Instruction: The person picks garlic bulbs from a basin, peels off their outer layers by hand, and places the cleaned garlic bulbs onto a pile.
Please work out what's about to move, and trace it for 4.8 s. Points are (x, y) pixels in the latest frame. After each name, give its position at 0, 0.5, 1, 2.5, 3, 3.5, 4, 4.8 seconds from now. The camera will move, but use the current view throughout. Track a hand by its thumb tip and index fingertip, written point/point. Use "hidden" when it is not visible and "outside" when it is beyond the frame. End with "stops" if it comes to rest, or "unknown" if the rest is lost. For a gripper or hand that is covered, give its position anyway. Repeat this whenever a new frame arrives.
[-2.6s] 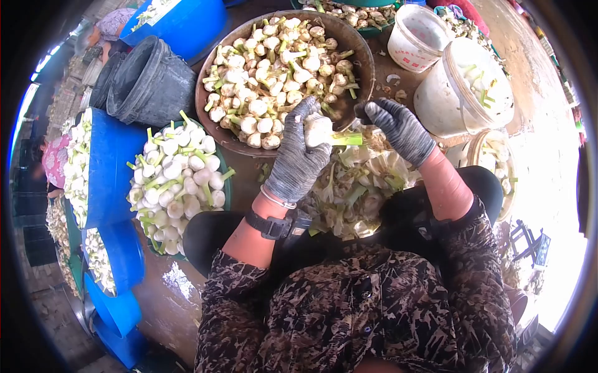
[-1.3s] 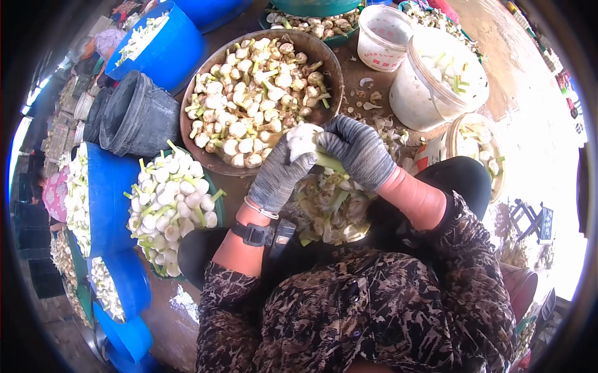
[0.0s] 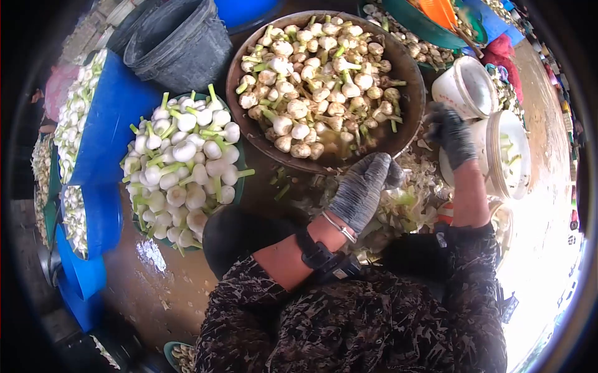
garlic bulb with green stem: hidden (299, 134) (350, 132) (390, 152) (386, 166) (394, 183) (397, 196) (386, 180)
left hand: (384, 155)/(398, 171) (345, 133)/(349, 129) (354, 133)/(350, 115) (388, 156)/(388, 136) (398, 179)/(390, 147) (401, 198)/(404, 156) (395, 203)/(416, 160) (397, 186)/(390, 167)
right hand: (441, 101)/(433, 104) (295, 136)/(303, 124) (352, 142)/(355, 111) (423, 131)/(425, 132) (406, 167)/(408, 158) (409, 173)/(411, 169) (411, 174)/(413, 174) (419, 185)/(419, 175)

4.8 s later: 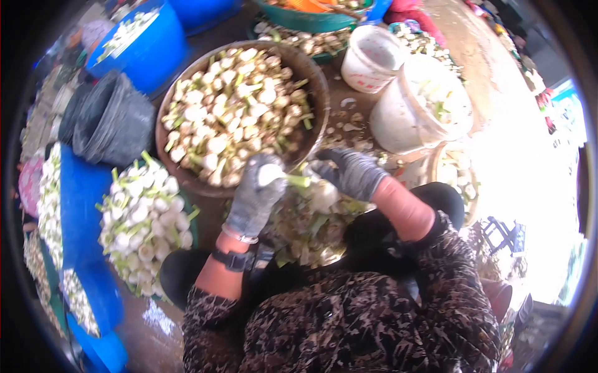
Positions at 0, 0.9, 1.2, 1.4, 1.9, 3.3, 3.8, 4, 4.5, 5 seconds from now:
garlic bulb with green stem: (273, 175) (389, 93) hidden hidden hidden hidden hidden hidden hidden hidden
garlic bulb with green stem: (215, 145) (215, 145) (215, 145) (215, 145) (205, 142) (264, 154) (274, 160) (281, 166) (283, 171) (284, 175)
left hand: (282, 176)/(275, 162) (269, 144)/(279, 141) (235, 145)/(246, 138) (242, 150)/(254, 143) (198, 142)/(203, 133) (265, 162)/(257, 140) (286, 167)/(277, 143) (289, 174)/(290, 151) (288, 187)/(285, 144) (290, 190)/(278, 144)
right hand: (313, 166)/(319, 157) (403, 107)/(390, 118) (447, 104)/(429, 99) (255, 130)/(256, 130) (198, 151)/(211, 131) (299, 123)/(302, 122) (291, 157)/(288, 145) (296, 154)/(292, 147) (291, 160)/(290, 159) (294, 155)/(287, 149)

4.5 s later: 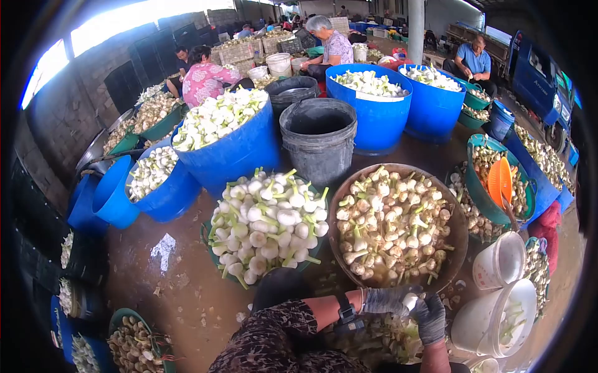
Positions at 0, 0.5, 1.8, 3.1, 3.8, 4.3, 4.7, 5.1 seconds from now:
garlic bulb with green stem: (410, 301) (408, 303) (420, 285) hidden hidden hidden hidden hidden
garlic bulb with green stem: hidden hidden hidden (395, 250) (407, 279) (413, 293) (416, 295) (417, 299)
left hand: (409, 312)/(425, 288) (401, 313)/(425, 286) (413, 278)/(424, 273) (405, 280)/(410, 276) (407, 284)/(409, 273) (411, 297)/(414, 284) (412, 298)/(417, 285) (415, 299)/(421, 287)
right hand: (420, 299)/(418, 298) (425, 298)/(421, 290) (411, 333)/(422, 330) (388, 265)/(387, 252) (418, 280)/(416, 278) (426, 301)/(430, 298) (428, 302)/(432, 301) (445, 301)/(447, 301)

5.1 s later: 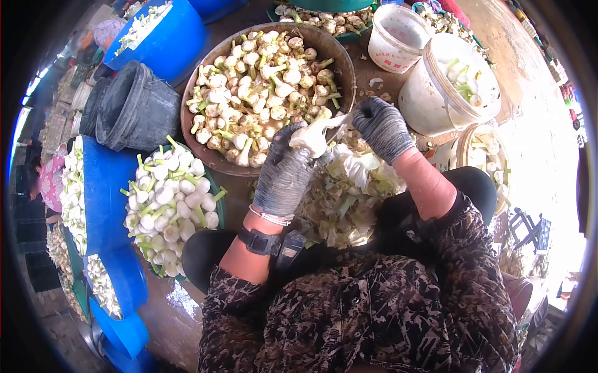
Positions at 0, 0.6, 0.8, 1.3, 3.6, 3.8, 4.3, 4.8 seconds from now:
garlic bulb with green stem: (309, 140) (311, 154) (313, 155) (307, 160) hidden hidden hidden hidden
garlic bulb with green stem: hidden hidden hidden hidden hidden hidden (278, 110) (272, 124)
left hand: (305, 144)/(302, 125) (321, 159)/(318, 141) (321, 161)/(317, 144) (323, 170)/(314, 130) (330, 159)/(336, 145) (311, 147)/(315, 137) (270, 135)/(272, 125) (274, 131)/(273, 119)
right hand: (355, 110)/(360, 109) (329, 146)/(331, 139) (337, 147)/(331, 139) (321, 157)/(326, 148) (358, 94)/(358, 84) (295, 110)/(300, 105) (268, 115)/(285, 103) (281, 134)/(279, 107)

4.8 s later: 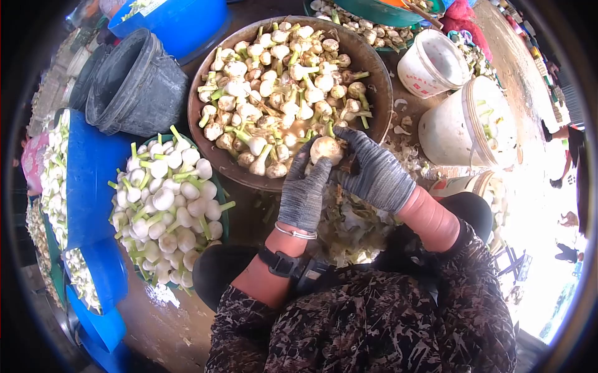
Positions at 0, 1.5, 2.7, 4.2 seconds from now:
garlic bulb with green stem: (326, 150) (365, 169) (353, 199) (371, 192)
left hand: (329, 160)/(324, 141) (368, 175)/(362, 154) (368, 211)/(361, 174) (373, 205)/(376, 171)
right hand: (338, 166)/(341, 134) (395, 173)/(398, 165) (378, 201)/(380, 190) (402, 210)/(410, 160)

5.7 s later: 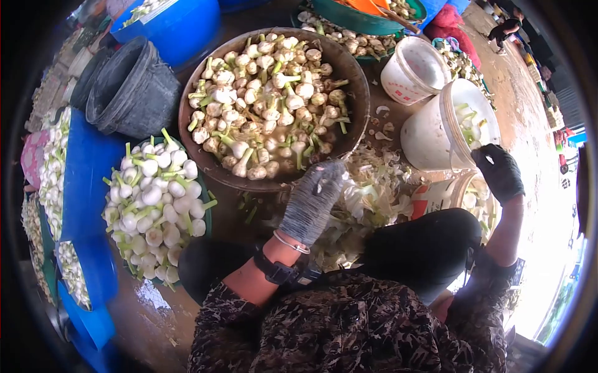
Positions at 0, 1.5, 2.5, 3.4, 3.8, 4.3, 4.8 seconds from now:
garlic bulb with green stem: hidden (304, 156) (299, 166) (315, 167) (324, 173) (320, 194) (340, 215)
left hand: (336, 180)/(340, 164) (308, 162)/(296, 141) (306, 174)/(291, 148) (323, 177)/(305, 147) (327, 181)/(318, 150) (330, 201)/(320, 171) (342, 226)/(344, 176)
right hand: (470, 151)/(476, 151) (321, 149)/(323, 145) (322, 159)/(326, 158) (341, 169)/(345, 163) (369, 146)/(373, 144) (346, 196)/(345, 182) (354, 201)/(352, 195)

